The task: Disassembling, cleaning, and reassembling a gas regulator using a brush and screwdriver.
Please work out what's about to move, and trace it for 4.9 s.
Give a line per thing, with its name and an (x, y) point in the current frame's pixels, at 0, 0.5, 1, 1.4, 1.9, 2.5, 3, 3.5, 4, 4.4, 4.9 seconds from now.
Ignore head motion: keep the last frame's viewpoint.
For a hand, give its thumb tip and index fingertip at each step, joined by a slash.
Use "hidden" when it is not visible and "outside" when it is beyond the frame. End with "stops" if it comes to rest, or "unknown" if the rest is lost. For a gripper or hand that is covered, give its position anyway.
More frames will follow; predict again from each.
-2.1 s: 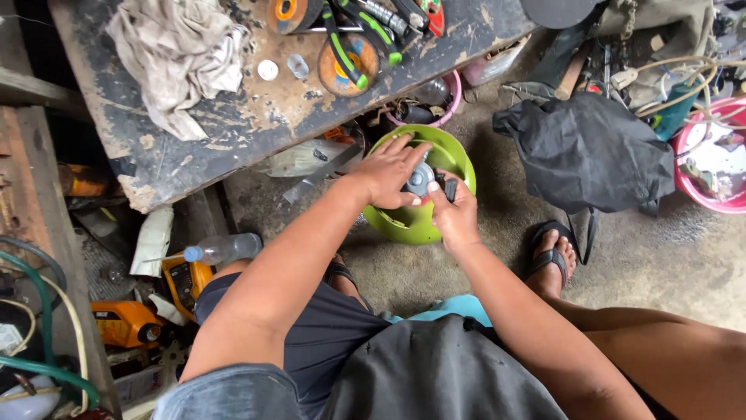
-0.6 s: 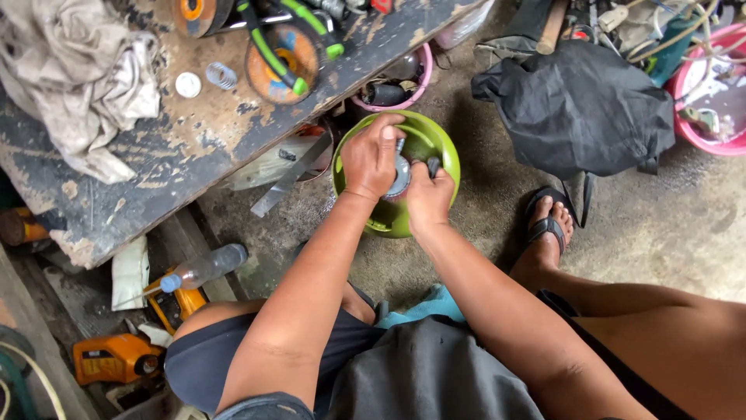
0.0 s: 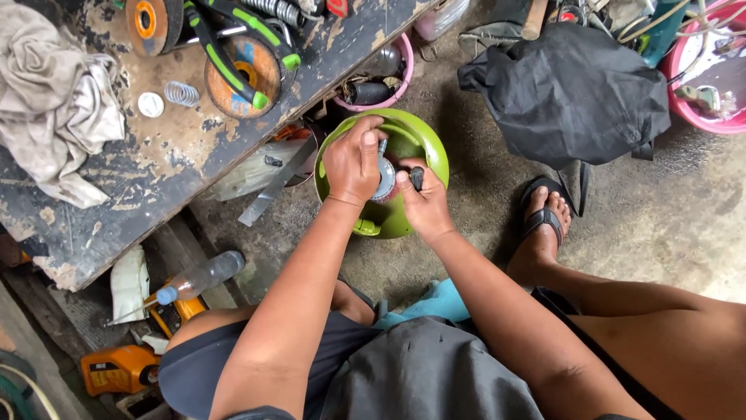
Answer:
black-handled screwdriver: (416, 178) (407, 189) (411, 184) (401, 174) (407, 172) (406, 174) (406, 176) (408, 177) (394, 178) (379, 181) (382, 177)
left hand: (366, 133)/(384, 121) (369, 130)/(385, 121) (372, 213)/(390, 140) (372, 210)/(394, 152) (368, 207)/(392, 153) (371, 206)/(393, 154) (370, 208)/(388, 155) (373, 208)/(389, 154) (378, 207)/(393, 154) (381, 206)/(398, 154) (376, 209)/(391, 158)
right hand: (398, 172)/(397, 165) (388, 181)/(394, 185) (382, 174)/(395, 180) (377, 175)/(385, 166) (387, 173)/(386, 162) (386, 177)/(384, 167) (385, 176)/(381, 166) (388, 180)/(396, 157) (385, 182)/(385, 167) (378, 182)/(376, 173) (380, 181)/(378, 171)

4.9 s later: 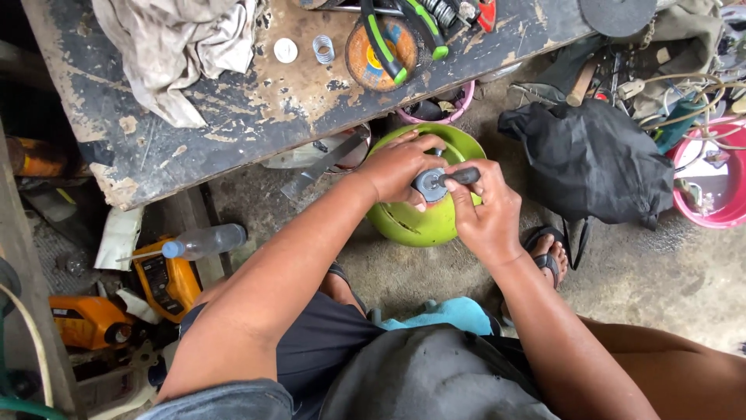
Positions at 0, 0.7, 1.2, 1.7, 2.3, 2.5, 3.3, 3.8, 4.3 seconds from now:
black-handled screwdriver: (460, 177) (452, 180) (472, 175) (481, 195) (459, 201) (459, 201) (459, 200) stops
right hand: (455, 181)/(460, 171) (450, 185)/(456, 174) (467, 178)/(475, 169) (469, 189)/(474, 175) (441, 190)/(448, 170) stops

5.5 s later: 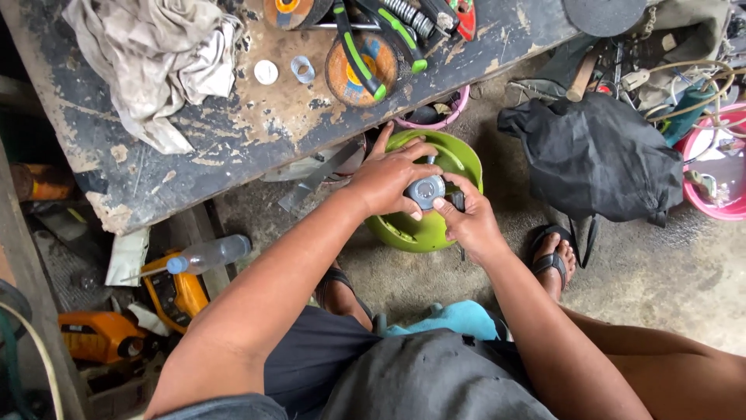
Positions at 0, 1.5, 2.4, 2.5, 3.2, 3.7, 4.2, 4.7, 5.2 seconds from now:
black-handled screwdriver: (458, 203) (429, 175) (438, 211) (438, 208) (439, 215) (432, 208) (243, 65) (451, 197) (437, 210)
metal coil spring: (302, 70) (302, 70) (427, 190) (427, 190) (427, 189) (428, 189) (429, 188) (429, 188) hidden
small white round cap: (266, 72) (266, 72) (266, 72) (266, 72) (266, 72) (266, 72) (355, 135) (428, 186) (424, 189)
left hand: (420, 216)/(438, 170) (421, 210)/(435, 175) (421, 214)/(442, 175) (421, 213)/(440, 175) (419, 213)/(440, 172) (418, 209)/(429, 184) (420, 210)/(430, 167) (419, 218)/(438, 175) (419, 214)/(438, 175)
right hand: (434, 198)/(444, 170) (397, 168)/(398, 158) (427, 199)/(424, 197) (427, 197)/(425, 195) (424, 204)/(425, 196) (409, 189)/(406, 182) (270, 70)/(248, 58) (427, 192)/(430, 187) (427, 198)/(426, 197)

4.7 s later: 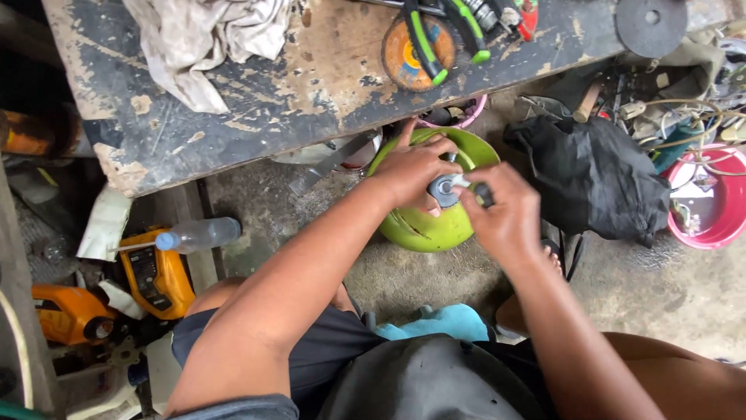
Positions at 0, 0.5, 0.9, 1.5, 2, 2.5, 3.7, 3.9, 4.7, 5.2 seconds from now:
black-handled screwdriver: (481, 194) (457, 208) (463, 191) (463, 193) (465, 192) (456, 207) (488, 191) (486, 191) (465, 188) (453, 187)
small white round cap: (459, 181) (446, 186) (446, 189) (444, 186) (444, 187) (448, 184) (445, 189) stops
right hand: (457, 187)/(462, 182) (447, 196)/(448, 194) (450, 195)/(451, 187) (444, 189)/(448, 186) (449, 195)/(449, 191) (445, 202)/(447, 197) (483, 188)/(493, 181) (476, 190)/(482, 184) (470, 197)/(463, 187) (479, 184)/(476, 183)

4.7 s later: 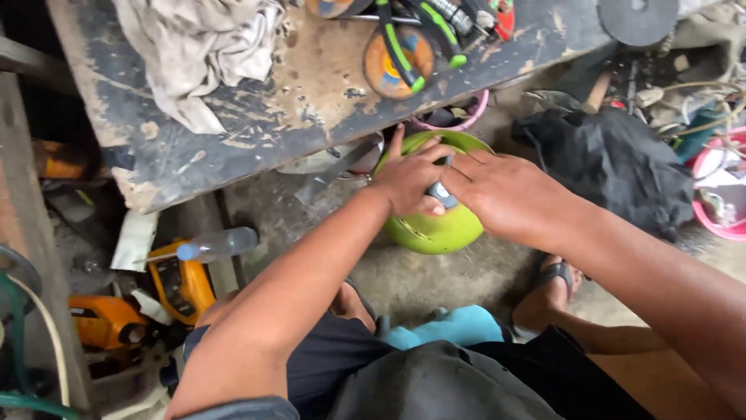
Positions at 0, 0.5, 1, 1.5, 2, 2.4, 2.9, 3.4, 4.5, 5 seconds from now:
black-handled screwdriver: (457, 187) (446, 186) (444, 186) (440, 188) hidden hidden hidden (456, 173) (466, 215) (517, 185)
left hand: (439, 212)/(455, 175) (439, 213)/(447, 178) (440, 214)/(446, 183) (440, 214)/(442, 183) (439, 213)/(443, 185) (439, 212)/(446, 182) (437, 208)/(451, 177) (438, 209)/(451, 175) (430, 216)/(463, 145) (432, 212)/(463, 142)
right hand: (462, 195)/(455, 186) (472, 182)/(469, 181) (467, 181)/(459, 178) (465, 189)/(461, 187) (464, 183)/(466, 182) (453, 186)/(462, 186) (447, 185)/(460, 183) (451, 188)/(459, 171) (462, 215)/(457, 186) (498, 179)/(496, 177)

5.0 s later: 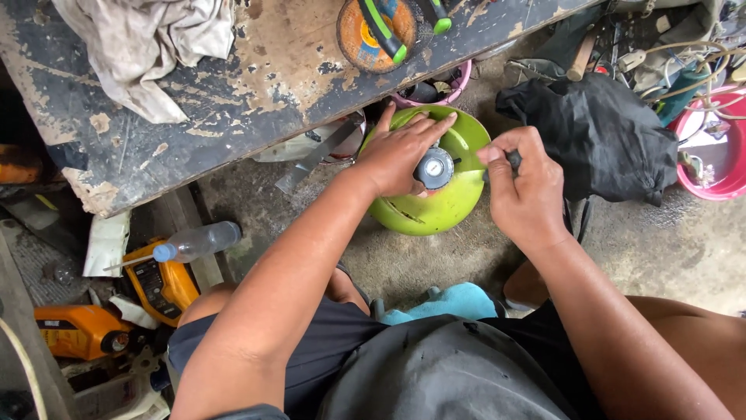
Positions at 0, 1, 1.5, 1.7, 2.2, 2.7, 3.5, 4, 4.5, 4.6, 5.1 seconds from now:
black-handled screwdriver: (512, 160) (456, 192) (455, 183) (453, 188) (460, 185) (461, 183) (458, 184) (497, 152) (473, 157) (468, 153) (438, 161)
left hand: (424, 193)/(453, 117) (416, 188)/(458, 117) (411, 177)/(463, 111) (412, 180)/(463, 106) (413, 183)/(460, 109) (412, 184)/(456, 114) (417, 187)/(444, 147) (417, 188)/(438, 155) (419, 188)/(437, 153) (420, 189)/(437, 153) (416, 181)/(435, 156)
right hand: (491, 154)/(489, 153) (429, 194)/(438, 165) (431, 190)/(436, 158) (432, 194)/(438, 163) (432, 194)/(440, 160) (431, 192)/(438, 160) (433, 190)/(439, 162) (480, 160)/(487, 138) (459, 159)/(475, 150) (457, 158)/(470, 148) (474, 174)/(444, 167)

